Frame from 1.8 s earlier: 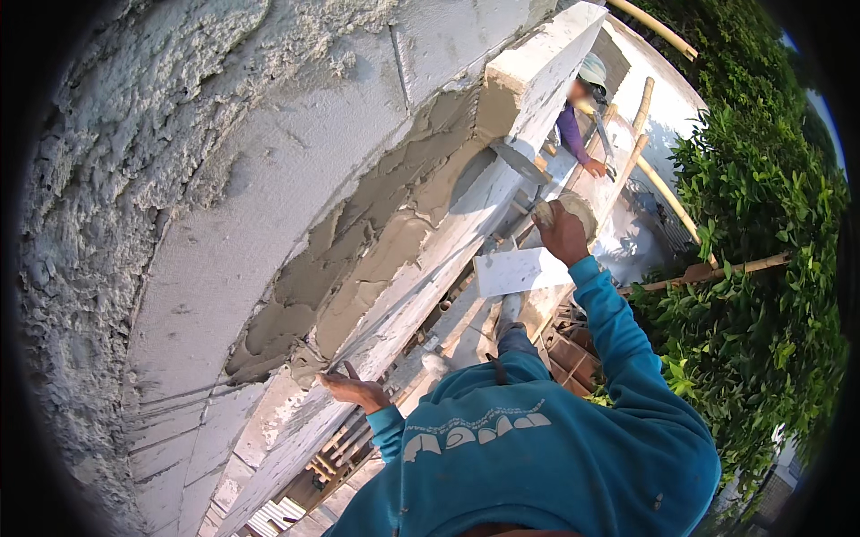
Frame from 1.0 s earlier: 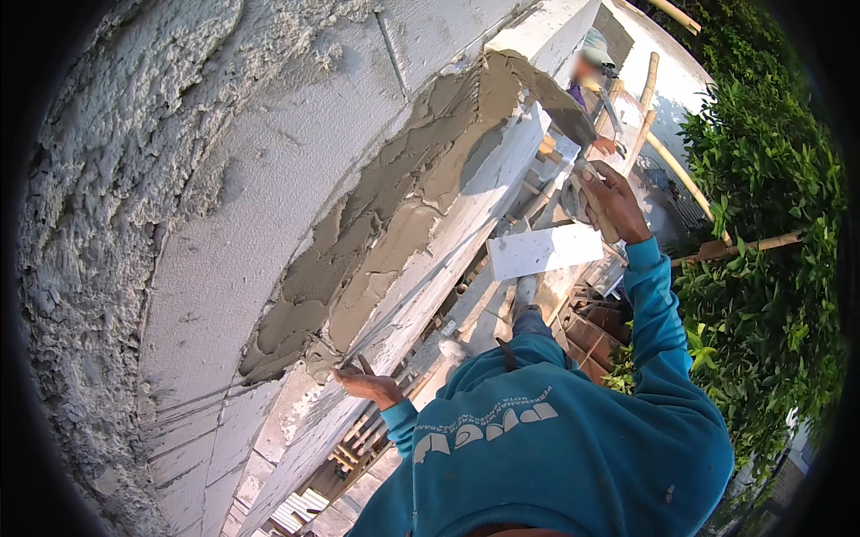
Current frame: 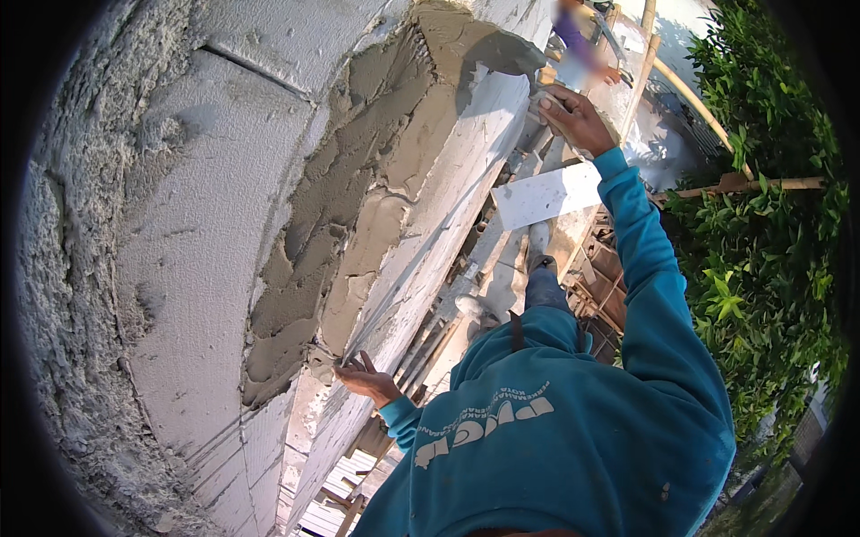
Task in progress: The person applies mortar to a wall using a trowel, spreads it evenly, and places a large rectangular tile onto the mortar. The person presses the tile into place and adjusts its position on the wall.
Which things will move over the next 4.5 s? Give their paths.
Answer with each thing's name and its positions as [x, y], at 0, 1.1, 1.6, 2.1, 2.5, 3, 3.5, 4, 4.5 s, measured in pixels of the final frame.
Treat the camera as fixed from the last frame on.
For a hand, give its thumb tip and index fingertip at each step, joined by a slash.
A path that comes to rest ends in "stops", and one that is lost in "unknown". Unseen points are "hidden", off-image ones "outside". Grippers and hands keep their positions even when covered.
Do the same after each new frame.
steel trowel with wooden handle: [521, 63] [557, 258] [564, 281] [559, 367] [508, 389] [470, 380] [497, 372] [637, 255] [621, 147]
left hand: [338, 372]/[335, 358] [334, 359]/[336, 343] [322, 365]/[326, 358] [404, 308]/[401, 312] [432, 234]/[420, 235] [478, 217]/[466, 214] [508, 209]/[499, 199] [533, 200]/[523, 181] [537, 204]/[530, 186]
right hand: [543, 100]/[534, 101] [545, 307]/[553, 301] [555, 316]/[566, 314] [540, 376]/[548, 380] [488, 395]/[488, 400] [454, 382]/[450, 388] [483, 367]/[485, 373] [627, 281]/[637, 275] [626, 160]/[627, 158]

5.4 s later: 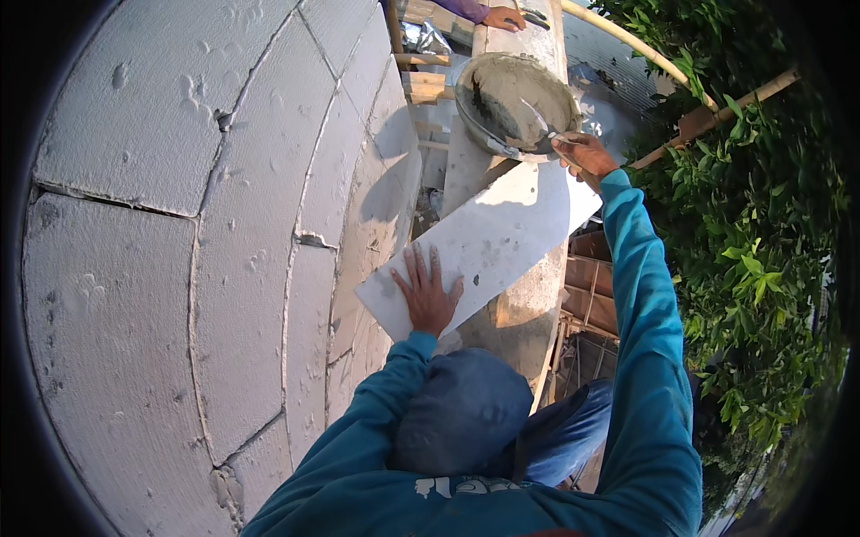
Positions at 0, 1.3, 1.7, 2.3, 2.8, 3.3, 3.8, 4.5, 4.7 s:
steel trowel with wooden handle: [543, 126] [519, 240] [441, 329] [495, 288] [578, 203] [587, 238] [596, 183] [588, 247] [589, 243]
large white rectangular tile: [480, 246] [471, 252] [475, 250] [473, 251] [472, 250] [478, 253] [474, 258] [479, 270] [478, 272]
left hand: [461, 280]/[432, 251] [368, 316]/[383, 299] [355, 316]/[387, 298] [355, 315]/[379, 298] [356, 314]/[369, 299] [366, 323]/[372, 315] [355, 320]/[363, 314] [351, 309]/[357, 303] [351, 310]/[361, 304]
right hand: [553, 142]/[555, 150] [541, 269]/[540, 272] [470, 353]/[483, 341] [537, 318]/[534, 309] [590, 238]/[599, 224] [597, 275]/[603, 264] [586, 221]/[598, 214] [593, 281]/[601, 269] [594, 282]/[596, 274]

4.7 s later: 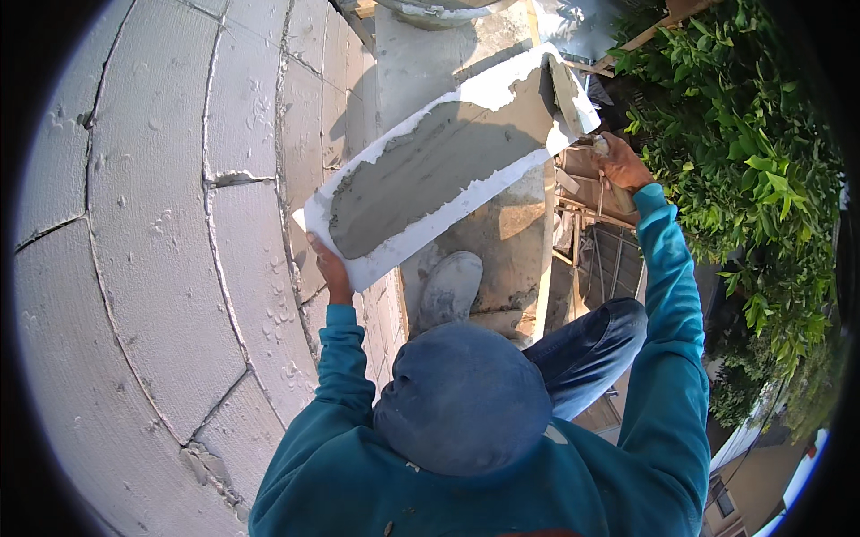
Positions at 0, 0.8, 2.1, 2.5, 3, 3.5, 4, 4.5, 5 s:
steel trowel with wooden handle: [572, 110] [391, 248] [440, 252] [514, 217] [527, 194] [565, 210] [561, 199] [500, 212] [538, 141]
left hand: [310, 239]/[326, 229] [301, 246]/[338, 222] [295, 251]/[335, 229] [298, 249]/[330, 231] [299, 247]/[323, 233] [297, 249]/[323, 234] [301, 247]/[327, 227] stops
right hand: [587, 157]/[589, 148] [439, 279]/[438, 254] [480, 300]/[480, 281] [544, 264]/[552, 246] [553, 244]/[563, 222] [574, 249]/[581, 236] [556, 239]/[572, 229] [511, 259]/[514, 250] [527, 178]/[534, 189]

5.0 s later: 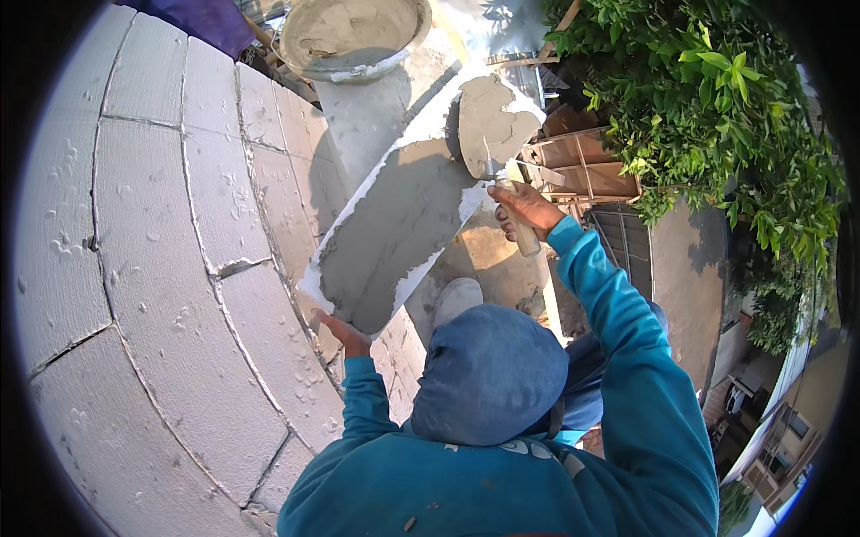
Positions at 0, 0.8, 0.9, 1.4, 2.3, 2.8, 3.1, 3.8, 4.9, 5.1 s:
steel trowel with wooden handle: [489, 156] [514, 123] [519, 122] [412, 243] [401, 289] [401, 286] [475, 224] [489, 236] [510, 169] [521, 169]
right hand: [489, 193]/[500, 200] [522, 165]/[526, 173] [519, 167]/[524, 174] [437, 276]/[452, 272] [449, 312]/[445, 286] [460, 305]/[451, 292] [519, 263]/[519, 250] [511, 288]/[519, 273] [524, 209]/[529, 202] [544, 213]/[553, 196]

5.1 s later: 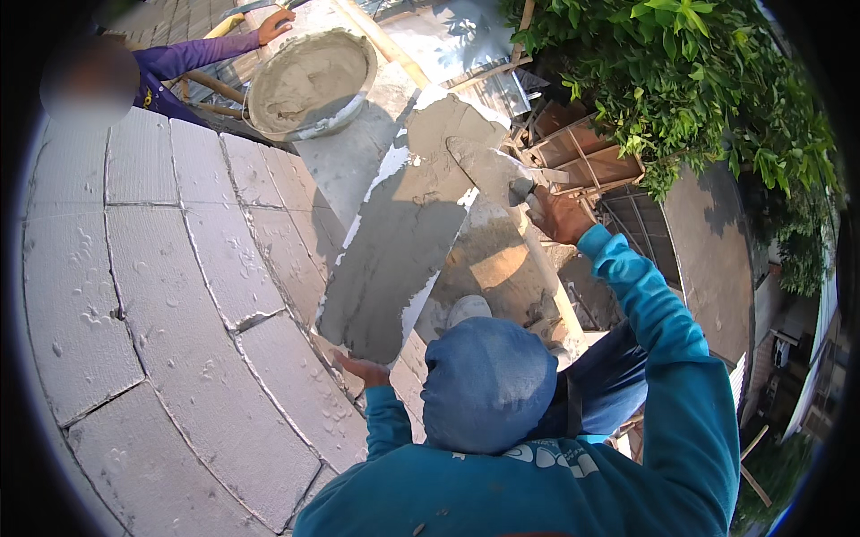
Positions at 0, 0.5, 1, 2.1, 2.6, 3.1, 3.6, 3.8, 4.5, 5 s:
steel trowel with wooden handle: [501, 177] [529, 133] [513, 106] [484, 177] [468, 159] [436, 233] [501, 227] [498, 214] [416, 109] [326, 89]
large white rectangular tile: [408, 226] [414, 222] [411, 220] [412, 229] [415, 230] [412, 226] [415, 228] [414, 229] [410, 236] [400, 248]
right hand: [533, 215]/[539, 196] [555, 166]/[557, 140] [530, 124]/[545, 129] [548, 186]/[531, 174] [501, 183]/[507, 167] [469, 258]/[484, 240] [522, 262]/[538, 255] [512, 259]/[525, 249] [454, 167]/[456, 130] [337, 79]/[338, 70]

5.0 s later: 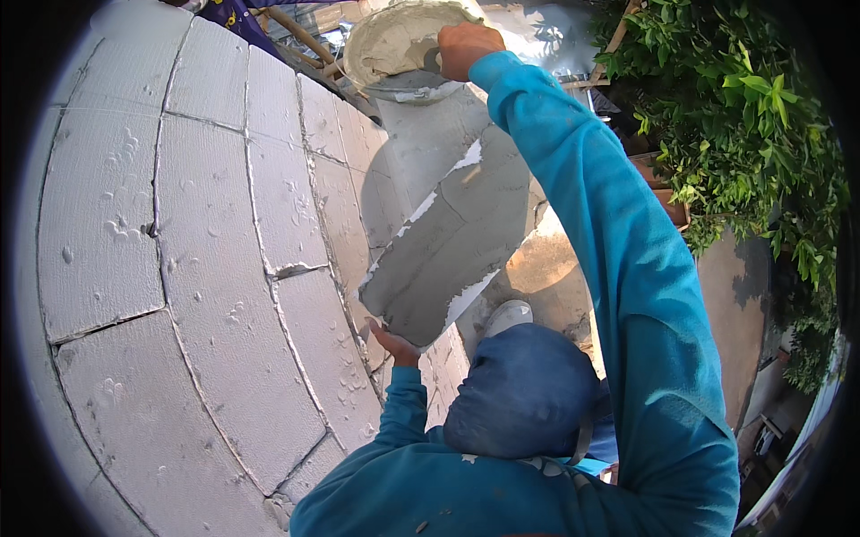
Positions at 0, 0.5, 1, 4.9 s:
steel trowel with wooden handle: [433, 58] [419, 73] [416, 67] [407, 87]
large white rectangular tile: [456, 235] [456, 230] [459, 224] [471, 207]
right hand: [447, 52]/[450, 43] [465, 72]/[468, 67] [454, 59]/[461, 71] [725, 406]/[729, 395]

